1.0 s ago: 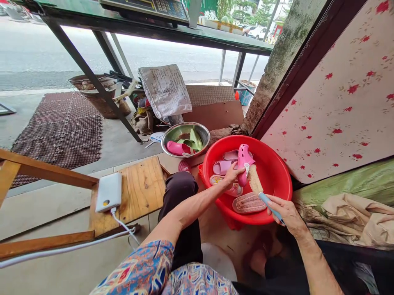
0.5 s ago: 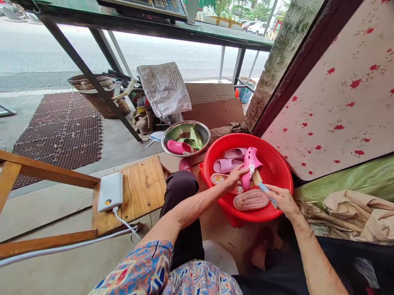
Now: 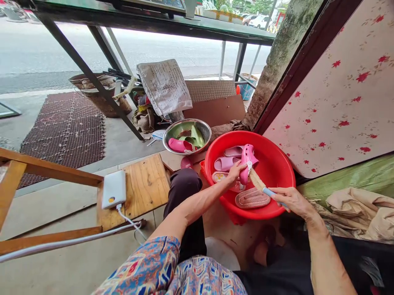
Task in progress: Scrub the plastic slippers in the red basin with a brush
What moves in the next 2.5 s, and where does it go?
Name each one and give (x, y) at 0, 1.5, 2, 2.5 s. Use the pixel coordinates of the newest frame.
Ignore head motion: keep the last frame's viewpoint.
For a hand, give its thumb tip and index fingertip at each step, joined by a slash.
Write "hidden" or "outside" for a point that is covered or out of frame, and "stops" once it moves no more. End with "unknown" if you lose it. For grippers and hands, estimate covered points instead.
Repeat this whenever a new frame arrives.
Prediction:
right hand: (267, 193)/(262, 190) (274, 195)/(270, 195) (265, 186)/(264, 186) (264, 197)/(257, 194)

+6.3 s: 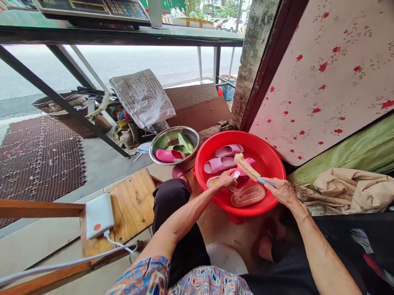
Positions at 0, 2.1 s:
scrub brush with blue handle: (254, 174) (266, 161)
right hand: (265, 183)/(259, 178) (274, 173)/(271, 168)

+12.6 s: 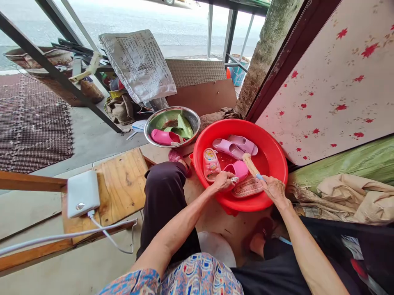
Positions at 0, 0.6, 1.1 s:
bright pink plastic clog: (237, 172) (235, 174) (229, 169)
left hand: (234, 184)/(234, 183) (236, 186)/(233, 188) (233, 185)/(230, 175)

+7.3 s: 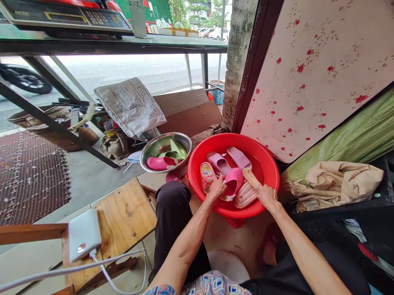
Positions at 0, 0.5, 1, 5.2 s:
scrub brush with blue handle: hidden (239, 184) (253, 180) (257, 166)

